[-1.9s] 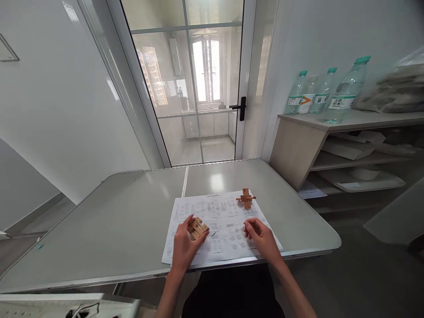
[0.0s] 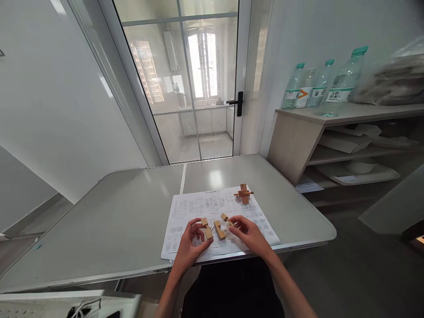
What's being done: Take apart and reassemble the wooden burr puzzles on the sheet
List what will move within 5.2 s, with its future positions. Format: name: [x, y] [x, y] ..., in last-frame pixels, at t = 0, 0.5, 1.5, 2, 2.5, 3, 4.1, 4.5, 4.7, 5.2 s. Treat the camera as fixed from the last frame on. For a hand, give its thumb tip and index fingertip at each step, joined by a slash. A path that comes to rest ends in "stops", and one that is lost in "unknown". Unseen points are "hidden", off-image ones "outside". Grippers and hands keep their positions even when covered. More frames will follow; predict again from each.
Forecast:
light notched wooden puzzle piece: [207, 229] [206, 229] [213, 234] [213, 235] [215, 236] stops
light notched wooden puzzle piece: [227, 221] [222, 220] [214, 227] [212, 229] [212, 233] [212, 232] [212, 233] stops
left hand: [211, 238]/[203, 220] [210, 238]/[203, 221] [216, 244]/[210, 222] [217, 244]/[211, 223] [218, 246]/[213, 225] [217, 246]/[212, 224] [216, 248]/[212, 223] [217, 247]/[212, 225] stops
right hand: [229, 226]/[228, 222] [225, 225]/[225, 219] [221, 233]/[217, 226] [220, 236]/[216, 230] [220, 237]/[215, 230] [219, 237]/[215, 230] [220, 242]/[216, 233] [220, 239]/[218, 233] [221, 237]/[220, 234] [222, 235]/[218, 232]

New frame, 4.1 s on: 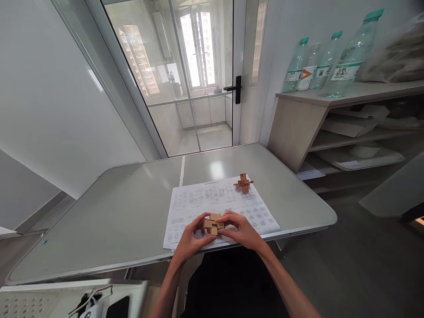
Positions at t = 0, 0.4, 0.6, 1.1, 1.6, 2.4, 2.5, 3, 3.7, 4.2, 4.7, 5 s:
light notched wooden puzzle piece: [214, 228] [212, 229] [213, 228] [213, 228] [212, 227] [203, 216] [204, 216] [200, 215] stops
light notched wooden puzzle piece: [219, 223] [219, 223] [219, 223] [219, 223] [219, 223] [219, 223] [219, 223] [219, 223] [197, 213] [204, 213] [208, 218] [209, 219]
light notched wooden puzzle piece: [211, 223] [211, 225] [211, 224] [212, 226] [212, 226] [223, 208] [222, 208] [224, 205] [222, 207] [220, 211] [215, 214] [213, 216]
left hand: [216, 237]/[211, 214] [217, 237]/[212, 215] [217, 237]/[212, 217] [218, 237]/[213, 217] [219, 237]/[216, 224] [210, 221]/[200, 212] [210, 222]/[201, 211] [224, 239]/[217, 214] [201, 217]/[199, 207] [202, 216]/[207, 210] [207, 220]/[215, 216] [206, 220]/[212, 215]
right hand: [219, 232]/[215, 224] [220, 229]/[217, 223] [220, 227]/[219, 224] [221, 225]/[218, 222] [221, 227]/[220, 223] [228, 211]/[229, 205] [228, 211]/[229, 205] [231, 208]/[232, 202] [229, 209]/[230, 205] [227, 212]/[227, 207] [222, 218]/[220, 213] [222, 218]/[219, 216]

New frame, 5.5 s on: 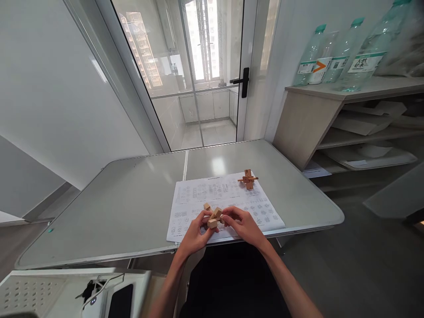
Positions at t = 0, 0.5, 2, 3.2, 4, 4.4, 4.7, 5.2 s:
light notched wooden puzzle piece: [207, 207] [207, 207] [207, 207] [207, 207] [212, 213] [209, 214] [211, 210] [216, 219]
light notched wooden puzzle piece: [212, 222] [214, 226] [214, 220] [216, 227] [203, 215] [203, 214] [202, 213] [212, 217]
light notched wooden puzzle piece: [216, 215] [217, 218] [217, 217] [215, 218] [202, 208] [201, 207] [200, 207] [213, 213]
left hand: [219, 224]/[217, 219] [220, 228]/[221, 207] [222, 226]/[225, 218] [225, 239]/[220, 213] [213, 219]/[203, 202] [211, 218]/[201, 201] [211, 217]/[201, 201] [220, 226]/[213, 206]
right hand: [224, 216]/[221, 215] [224, 217]/[223, 217] [223, 218]/[222, 219] [223, 218]/[222, 219] [223, 217]/[220, 212] [216, 226]/[210, 211] [219, 221]/[215, 215] [221, 216]/[221, 211]

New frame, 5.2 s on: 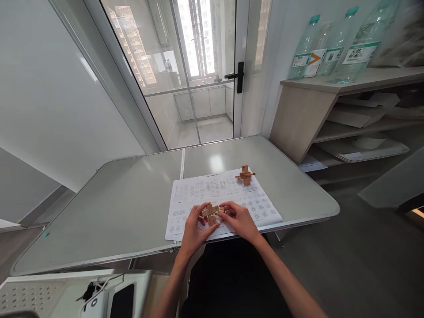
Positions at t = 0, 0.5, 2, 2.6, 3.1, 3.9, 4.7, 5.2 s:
light notched wooden puzzle piece: [210, 211] [211, 211] [211, 214] [213, 217] [213, 218] [213, 216] [211, 218] [212, 222]
left hand: [217, 223]/[210, 203] [218, 224]/[211, 204] [220, 227]/[214, 207] [222, 234]/[216, 209] [221, 234]/[217, 210] [221, 230]/[218, 210] [220, 233]/[214, 209] [221, 234]/[216, 210]
right hand: [219, 213]/[219, 208] [220, 212]/[221, 211] [222, 209]/[221, 211] [221, 212]/[216, 214] [221, 213]/[218, 216] [220, 217]/[219, 212] [219, 213]/[220, 222] [220, 213]/[229, 225]

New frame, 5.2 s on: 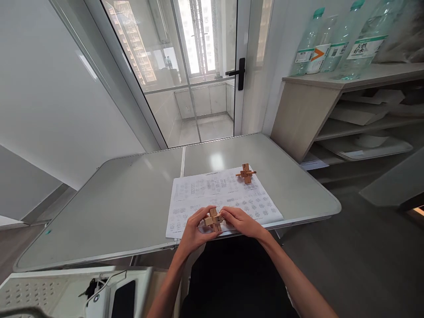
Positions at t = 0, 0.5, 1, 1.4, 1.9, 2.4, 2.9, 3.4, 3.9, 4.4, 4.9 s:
light notched wooden puzzle piece: [215, 223] [228, 198] [252, 191] stops
light notched wooden puzzle piece: [214, 219] [228, 194] [252, 188] stops
light notched wooden puzzle piece: [213, 220] [226, 195] [251, 188] stops
left hand: [221, 232]/[217, 208] [216, 221]/[210, 199] [210, 215]/[210, 206] [191, 209]/[190, 203] [189, 211]/[187, 199] [187, 221]/[187, 206] [186, 221]/[186, 206] unknown
right hand: [221, 211]/[229, 223] [237, 191]/[236, 205] [259, 185]/[261, 199] [255, 195]/[260, 209] [243, 204]/[250, 214] [242, 208]/[246, 215] stops

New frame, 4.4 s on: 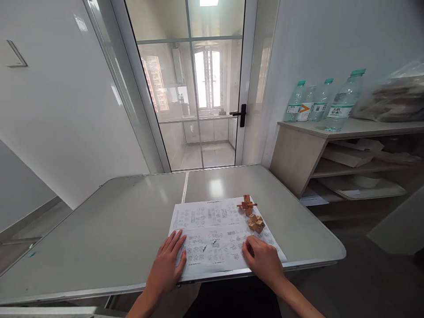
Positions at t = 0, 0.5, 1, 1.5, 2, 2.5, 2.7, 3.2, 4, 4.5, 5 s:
reddish-brown wooden cross puzzle: [247, 205] [247, 205] [247, 205] [247, 205] [247, 205] [246, 205] [241, 203] [223, 237] [222, 247] [220, 249] [225, 250]
left hand: [184, 252]/[187, 235] [184, 252]/[187, 235] [184, 252]/[187, 235] [184, 252]/[187, 235] [184, 252]/[187, 235] [183, 252]/[186, 236] [182, 252]/[186, 237] [224, 266]/[220, 221] [223, 266]/[225, 229] [220, 264]/[227, 229] [229, 273]/[231, 232]
right hand: [246, 243]/[249, 252] [246, 243]/[248, 253] [246, 243]/[248, 252] [245, 243]/[248, 253] [251, 205]/[253, 208] [257, 203]/[254, 207] [256, 205]/[251, 207] [235, 233]/[231, 238] [231, 244]/[228, 246] [232, 246]/[229, 251] [239, 248]/[234, 250]

